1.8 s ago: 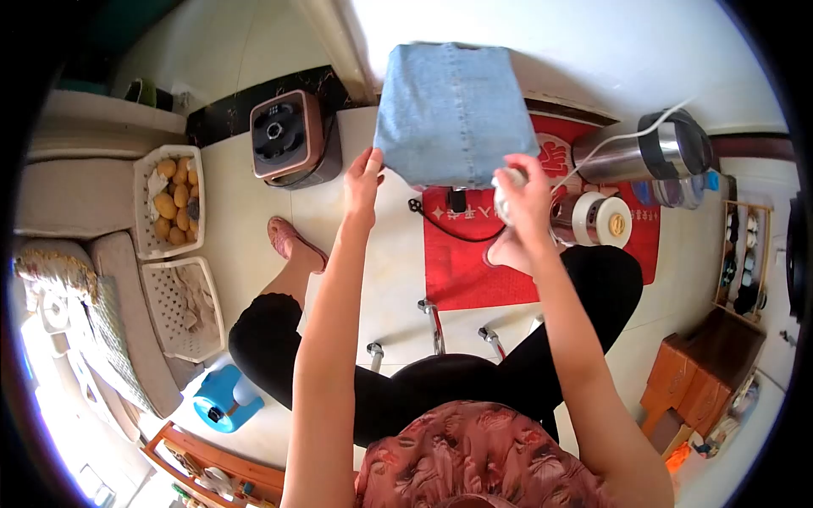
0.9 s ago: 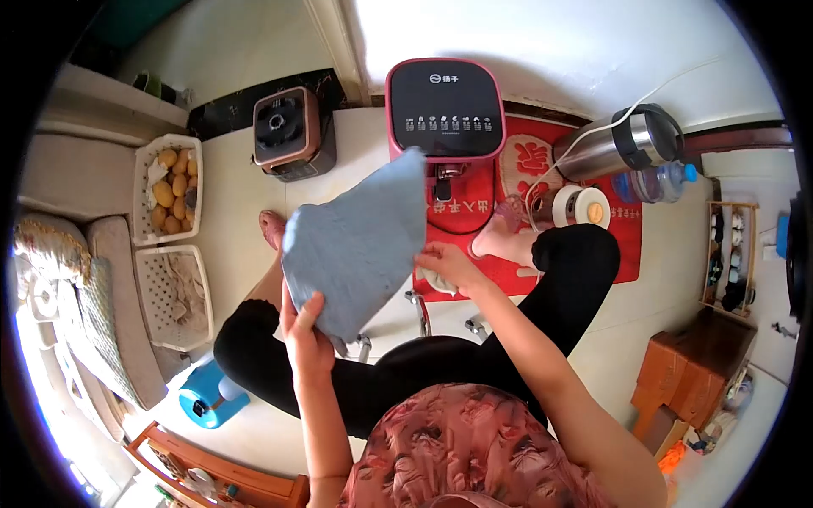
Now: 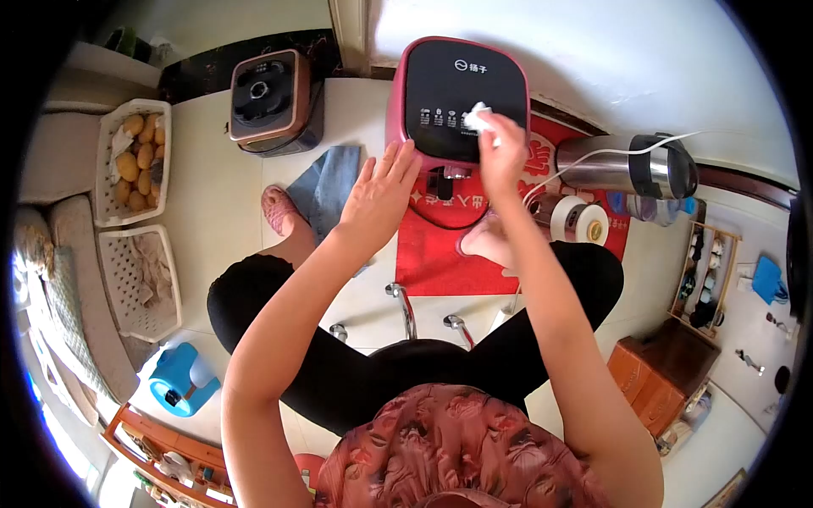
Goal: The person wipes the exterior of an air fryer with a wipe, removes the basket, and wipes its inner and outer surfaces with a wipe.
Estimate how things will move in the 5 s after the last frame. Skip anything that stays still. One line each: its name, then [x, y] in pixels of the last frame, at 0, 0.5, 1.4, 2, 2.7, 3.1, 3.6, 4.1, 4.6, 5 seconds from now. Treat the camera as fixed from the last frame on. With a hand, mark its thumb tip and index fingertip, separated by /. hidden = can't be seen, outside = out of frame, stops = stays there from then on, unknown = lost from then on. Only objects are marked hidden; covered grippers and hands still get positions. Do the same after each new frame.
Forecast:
white wipe: [479, 118] [401, 87] [445, 33] [519, 91] [436, 59] [394, 65] [413, 151] [455, 155] [521, 121] [492, 60]
left hand: [403, 194]/[414, 158] [398, 179]/[415, 140] [401, 177]/[416, 143] [406, 174]/[422, 139] [407, 176]/[411, 142] [408, 194]/[412, 160] [399, 218]/[399, 215] [410, 158]/[436, 129] [410, 157]/[442, 130] [416, 161]/[440, 130]
right hand: [482, 132]/[482, 117] [411, 102]/[401, 91] [451, 37]/[445, 28] [521, 79]/[523, 73] [444, 67]/[436, 56] [403, 72]/[392, 64] [433, 161]/[416, 151] [467, 167]/[458, 152] [525, 133]/[525, 119] [498, 71]/[493, 57]

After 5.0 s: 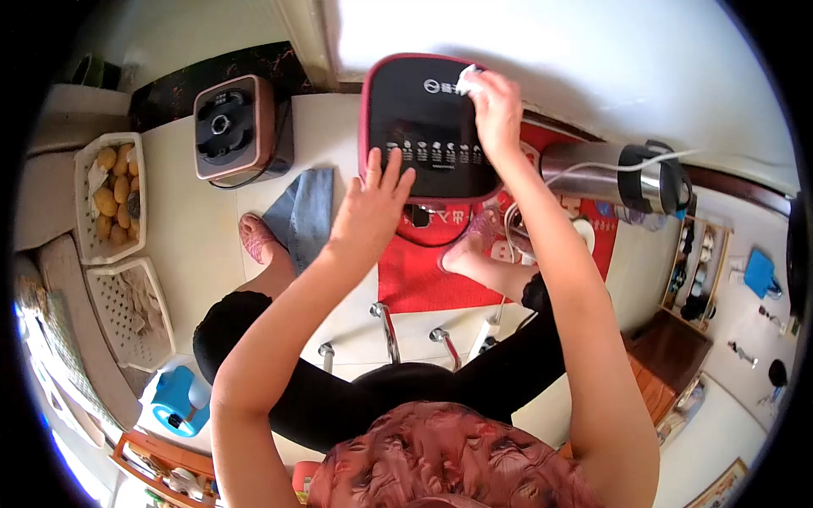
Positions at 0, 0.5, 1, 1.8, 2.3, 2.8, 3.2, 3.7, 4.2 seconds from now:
white wipe: [467, 80] [365, 90] [353, 87] [497, 74] [519, 144] [470, 198] [358, 151] [367, 184] [346, 142]
left hand: [385, 206]/[409, 170] [387, 235]/[401, 198] [372, 208]/[384, 170] [378, 213]/[392, 174] [371, 212]/[389, 178] [341, 217]/[351, 184] [332, 223]/[335, 216] [354, 201]/[351, 181] [349, 157]/[344, 145]
right hand: [476, 92]/[469, 77] [377, 100]/[363, 86] [365, 89]/[350, 86] [502, 78]/[501, 65] [520, 142]/[526, 131] [474, 210]/[475, 195] [374, 154]/[362, 146] [380, 173]/[369, 163] [371, 142]/[372, 124]

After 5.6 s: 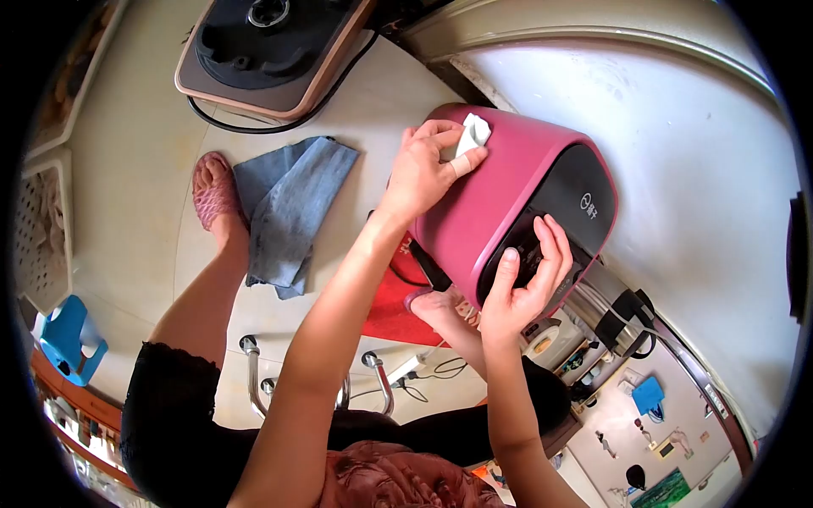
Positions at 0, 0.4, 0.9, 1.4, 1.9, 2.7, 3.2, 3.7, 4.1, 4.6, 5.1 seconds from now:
white wipe: [473, 135] [533, 142] [554, 124] [473, 110] [415, 151] [428, 225] [469, 209] [545, 129] [442, 250] [421, 264] [429, 325]
left hand: [472, 152]/[467, 139] [531, 165]/[533, 146] [547, 126]/[551, 115] [464, 115]/[464, 105] [410, 159]/[409, 147] [419, 245]/[417, 219] [452, 231]/[465, 200] [532, 131]/[546, 112] [436, 266]/[432, 240] [423, 271]/[417, 252] [425, 331]/[421, 321]
right hand: [512, 248]/[541, 221] [512, 248]/[541, 221] [513, 247]/[540, 221] [513, 249]/[542, 222] [515, 248]/[541, 219] [511, 252]/[537, 225] [509, 255]/[537, 230] [510, 252]/[536, 227] [511, 252]/[533, 229] [538, 308]/[551, 302] [446, 365]/[450, 354]

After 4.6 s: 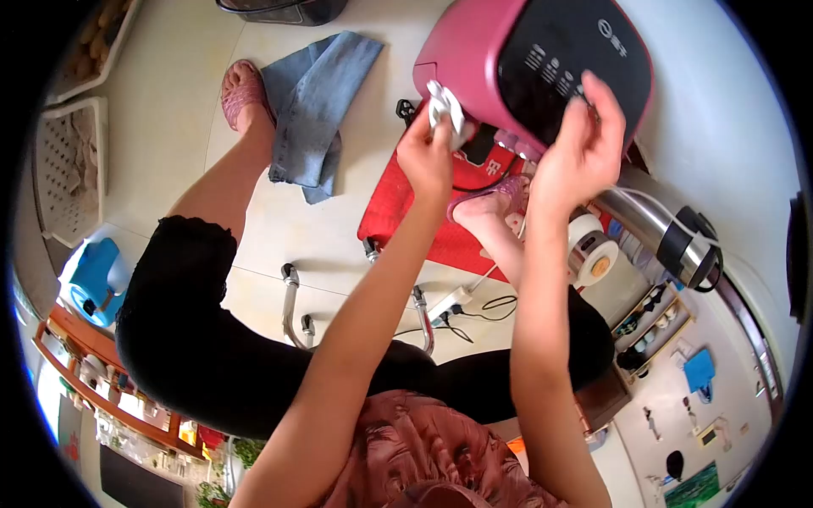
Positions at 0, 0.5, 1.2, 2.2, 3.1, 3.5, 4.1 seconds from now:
white wipe: [445, 112] [464, 199] [464, 220] [526, 303] [588, 453] outside outside
pink and black air fryer basket: [473, 127] [473, 127] [458, 121] [400, 217] [489, 291] [521, 316] [521, 313]
left hand: [447, 117]/[440, 100] [459, 206]/[455, 194] [496, 166]/[486, 152] [420, 359]/[408, 350] [414, 496]/[410, 485] outside/[407, 477] outside/[407, 471]
right hand: [577, 102]/[587, 83] [487, 254]/[491, 240] [465, 221]/[472, 211] [531, 310]/[537, 284] [581, 458]/[600, 443] outside outside

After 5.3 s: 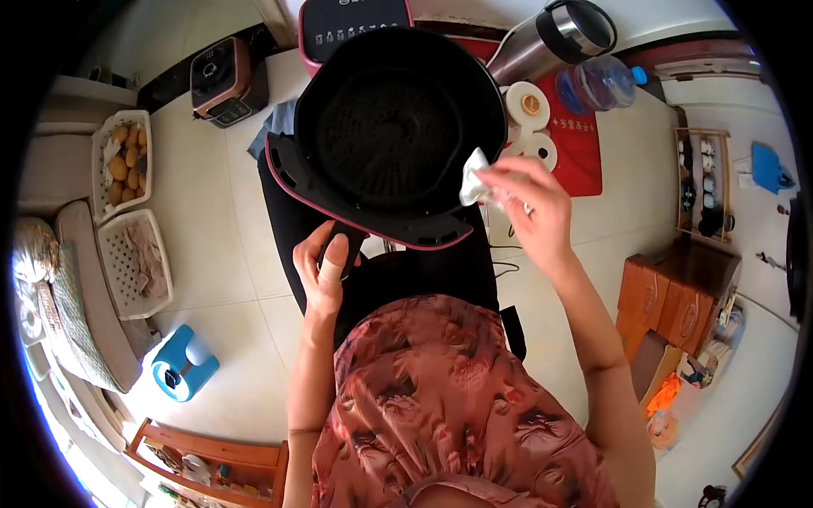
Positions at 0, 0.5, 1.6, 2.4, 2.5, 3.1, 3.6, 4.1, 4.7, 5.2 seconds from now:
white wipe: [479, 180] [496, 116] [534, 103] [501, 103] [502, 108] [518, 82] [468, 116] [420, 229] [447, 179] [410, 122]
pink and black air fryer basket: [394, 133] [386, 133] [394, 135] [398, 135] [395, 134] [419, 138] [404, 132] [395, 127] [363, 125] [385, 110]
left hand: [341, 236]/[357, 236] [336, 243]/[354, 241] [337, 244]/[352, 243] [340, 244]/[356, 244] [340, 244]/[353, 242] [234, 240]/[337, 216] [233, 223]/[322, 210] [262, 186]/[344, 188] [296, 185]/[364, 183] [304, 187]/[358, 165]
right hand: [495, 197]/[484, 175] [516, 121]/[498, 105] [544, 84]/[542, 76] [497, 123]/[506, 106] [500, 123]/[510, 105] [517, 102]/[529, 79] [483, 132]/[483, 110] [433, 239]/[429, 228] [462, 175]/[460, 160] [421, 124]/[423, 106]

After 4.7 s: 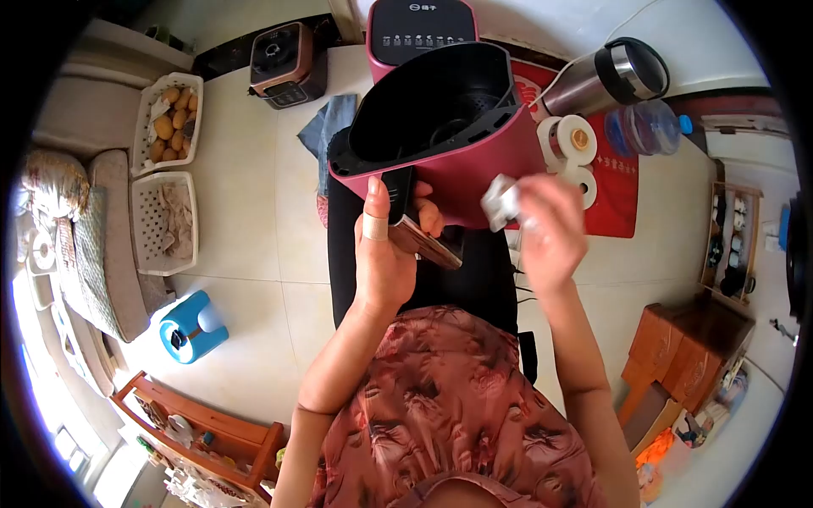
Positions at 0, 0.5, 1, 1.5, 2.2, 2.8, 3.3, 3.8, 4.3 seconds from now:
white wipe: [502, 202] [480, 144] [498, 207] [480, 250] [458, 218] [433, 207] [464, 250] [501, 225] [456, 275]
pink and black air fryer basket: [434, 137] [456, 127] [465, 125] [419, 136] [423, 130] [439, 138] [450, 141] [483, 148] [489, 152]
left hand: [363, 181]/[424, 192] [370, 184]/[422, 173] [358, 175]/[451, 168] [312, 173]/[440, 159] [340, 170]/[455, 168] [376, 211]/[465, 188] [367, 201]/[473, 200] [356, 194]/[481, 195] [370, 221]/[461, 197]
right hand: [514, 201]/[517, 187] [488, 147]/[495, 132] [505, 217]/[508, 199] [488, 266]/[483, 259] [453, 227]/[467, 204] [470, 223]/[450, 204] [493, 254]/[476, 238] [510, 240]/[517, 222] [474, 293]/[471, 275]

